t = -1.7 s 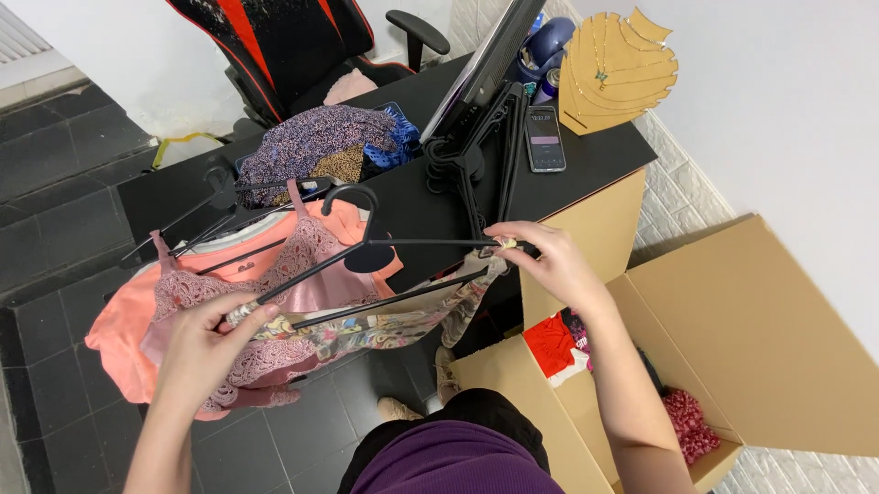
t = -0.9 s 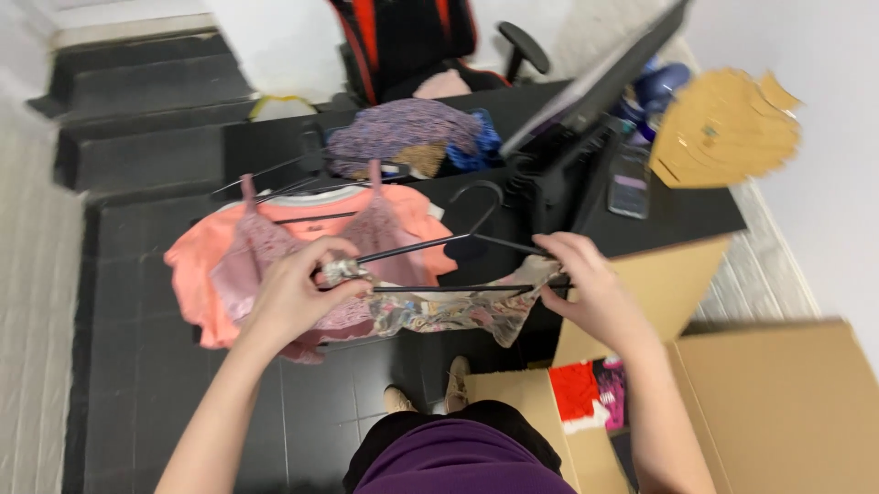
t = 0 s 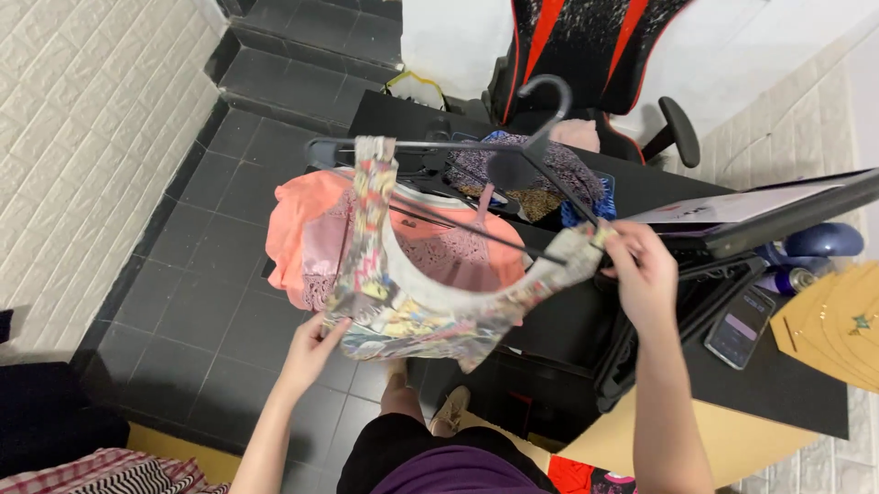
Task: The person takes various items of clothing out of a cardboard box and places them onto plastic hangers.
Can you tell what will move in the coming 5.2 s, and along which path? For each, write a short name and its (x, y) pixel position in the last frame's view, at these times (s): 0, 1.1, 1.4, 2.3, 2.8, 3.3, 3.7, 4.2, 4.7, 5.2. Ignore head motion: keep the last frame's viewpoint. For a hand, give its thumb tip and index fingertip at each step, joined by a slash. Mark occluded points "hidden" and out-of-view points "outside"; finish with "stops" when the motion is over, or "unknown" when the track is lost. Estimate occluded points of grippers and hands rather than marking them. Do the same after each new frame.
comic-print tank top: (426, 313) (402, 277) (379, 267) stops
black plastic hanger: (511, 167) (431, 161) stops
purple speckled tank top: (529, 167) (510, 168) (516, 165) (540, 255) (542, 345) (547, 432) (533, 428) (491, 419) (504, 432) (490, 430)
left hand: (349, 322)/(335, 331) (359, 256)/(365, 253) (374, 239)/(379, 241) (528, 208)/(525, 248) (563, 342)/(575, 349) (547, 365)/(566, 358) (495, 331)/(509, 334) (437, 313)/(419, 314) (437, 329)/(462, 339) (422, 352)/(448, 353)
right hand: (608, 238)/(606, 229) (536, 190)/(544, 173) (554, 176)/(554, 177) (517, 280)/(514, 264) (551, 384)/(578, 347) (582, 427)/(591, 409) (613, 474)/(616, 467) (647, 484)/(643, 464) (627, 473)/(628, 453) (620, 477)/(625, 453)

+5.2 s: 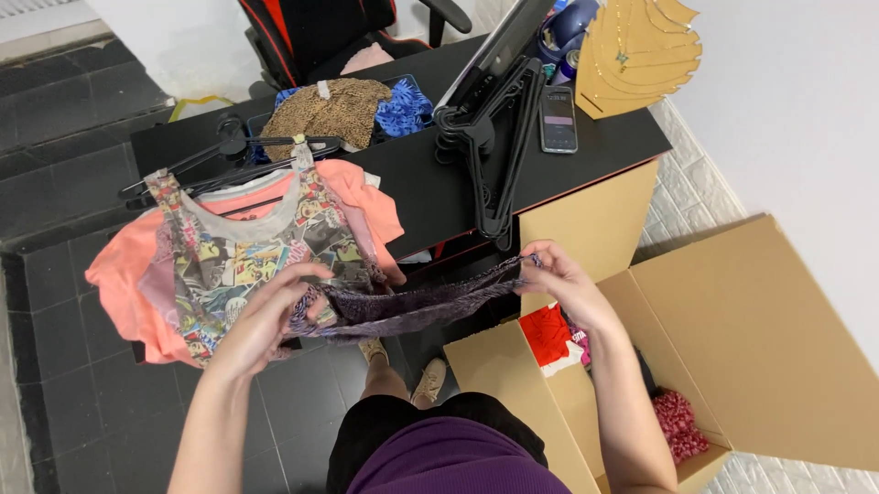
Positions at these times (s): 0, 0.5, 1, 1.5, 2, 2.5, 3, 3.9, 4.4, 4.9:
purple speckled tank top: (412, 309) (398, 299) (373, 286) (374, 267) (438, 273) (421, 275) (417, 298) (372, 287) (401, 267) (377, 285)
black plastic hanger: hidden (484, 129) (482, 136) (521, 131) (495, 197) (530, 166) (513, 197) (477, 236) (476, 222) (369, 210)
left hand: (305, 289)/(331, 275) (348, 294)/(349, 270) (357, 277)/(356, 264) (359, 268)/(374, 243) (422, 275)/(456, 254) (349, 279)/(348, 264) (315, 277)/(319, 269) (396, 251)/(389, 222) (393, 237)/(395, 213) (300, 247)/(285, 227)
right hand: (529, 270)/(524, 252) (491, 220)/(492, 222) (471, 167)/(477, 159) (521, 184)/(526, 179) (434, 282)/(475, 259) (486, 228)/(520, 235) (515, 250)/(544, 250) (517, 226)/(512, 222) (440, 273)/(442, 262) (470, 263)/(468, 252)

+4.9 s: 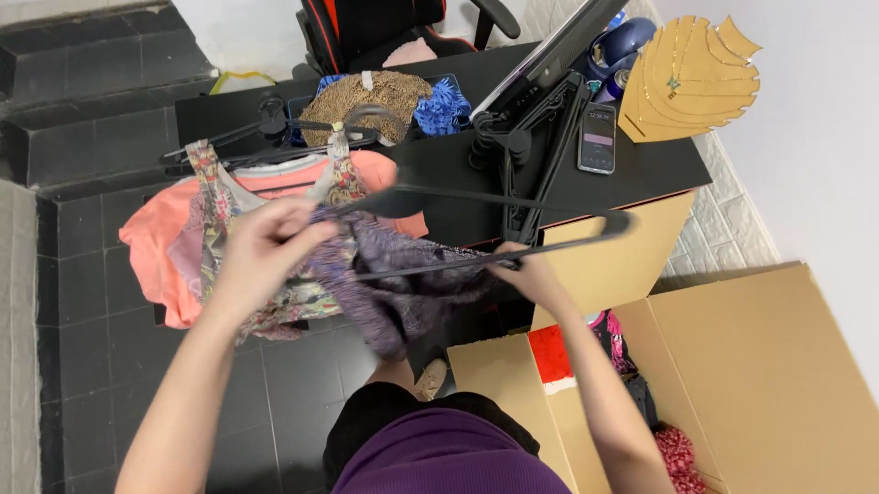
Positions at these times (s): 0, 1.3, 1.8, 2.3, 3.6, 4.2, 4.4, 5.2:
purple speckled tank top: (398, 281) (402, 309) (394, 306) (393, 308) (317, 252) (297, 219) (304, 224) (284, 233)
black plastic hanger: (405, 209) (392, 253) (396, 238) (389, 240) (293, 111) (273, 122) (273, 125) (273, 131)
left hand: (331, 235)/(320, 214) (328, 266)/(327, 256) (282, 274)/(283, 260) (271, 282)/(273, 268) (272, 313)/(273, 301) (212, 291)/(206, 279) (228, 274)/(231, 269) (239, 221)/(243, 214)
right hand: (492, 271)/(491, 260) (501, 255)/(497, 237) (515, 252)/(513, 234) (514, 251)/(515, 229) (426, 129)/(430, 120) (349, 128)/(356, 128) (354, 126)/(362, 125) (394, 57)/(396, 64)

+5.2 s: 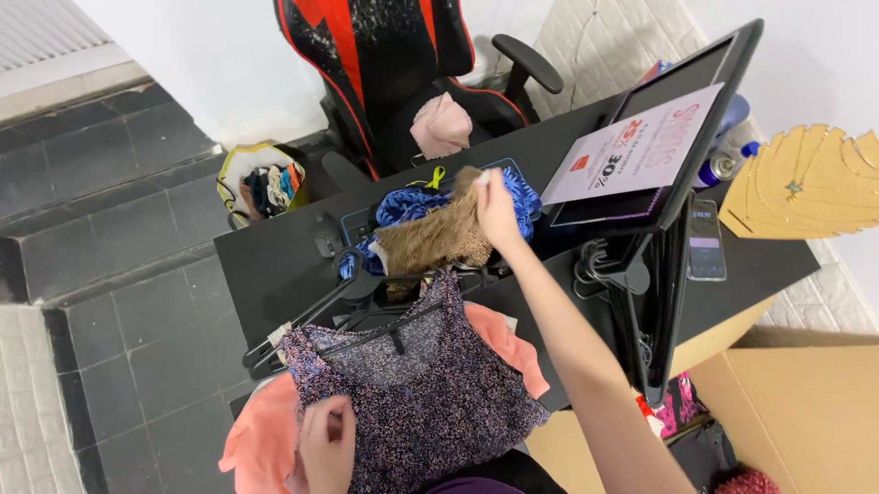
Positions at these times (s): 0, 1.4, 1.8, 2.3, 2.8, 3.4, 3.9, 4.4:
leopard-print top: (437, 236) (621, 486) outside outside outside outside outside (550, 493)
left hand: (347, 408)/(350, 399) (610, 389)/(575, 368) (582, 477)/(584, 454) outside outside outside outside outside
right hand: (479, 181)/(482, 187) (677, 445)/(674, 432) outside outside outside outside (632, 379)/(641, 356) (636, 343)/(641, 325)

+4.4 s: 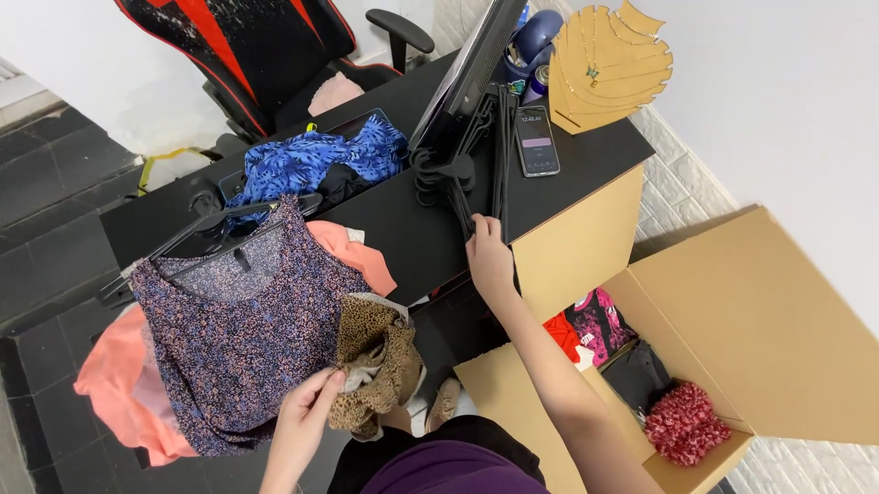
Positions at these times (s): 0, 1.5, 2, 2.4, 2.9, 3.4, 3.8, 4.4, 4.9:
leopard-print top: (374, 364) (365, 395) (357, 421) (363, 394) (363, 383) (380, 397) (387, 398) (403, 364) (407, 358)
black plastic hanger: (464, 176) (436, 346) (404, 396) (377, 376) (323, 370) (341, 392) (352, 379) (393, 340) (391, 332)
left hand: (340, 378)/(354, 391) (381, 364)/(398, 348) (391, 375)/(405, 361) (358, 359)/(373, 348) (301, 381)/(318, 370) (325, 385)/(342, 372) (334, 380)/(350, 368) (290, 370)/(299, 353) (297, 362)/(288, 361)
right hand: (473, 235)/(475, 218) (542, 333)/(530, 320) (469, 294)/(449, 289) (418, 374)/(439, 381) (479, 298)/(484, 289) (483, 325)/(467, 301) (481, 318)/(460, 308) (506, 299)/(503, 292) (513, 298)/(508, 285)

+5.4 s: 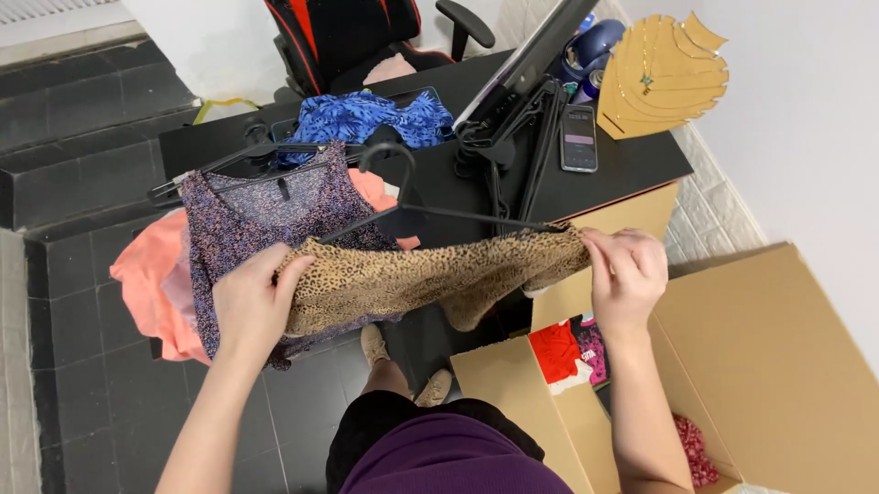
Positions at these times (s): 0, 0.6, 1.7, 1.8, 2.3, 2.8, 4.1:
leopard-print top: (433, 277) (421, 273) (425, 284) (439, 278) (434, 280) (432, 276) (291, 239)
black plastic hanger: (401, 222) (418, 219) (525, 229) (527, 225) (505, 241) (403, 208) (258, 143)
left hand: (311, 257)/(295, 270) (321, 256)/(309, 267) (280, 206)/(293, 195) (324, 228)/(330, 209) (344, 227)/(350, 219) (271, 246)/(277, 251) (171, 229)/(155, 221)
right hand: (587, 234)/(588, 233) (519, 263)/(536, 225) (534, 233)/(575, 253) (534, 228)/(567, 255) (518, 241)/(503, 239) (570, 232)/(572, 208) (362, 138)/(360, 141)

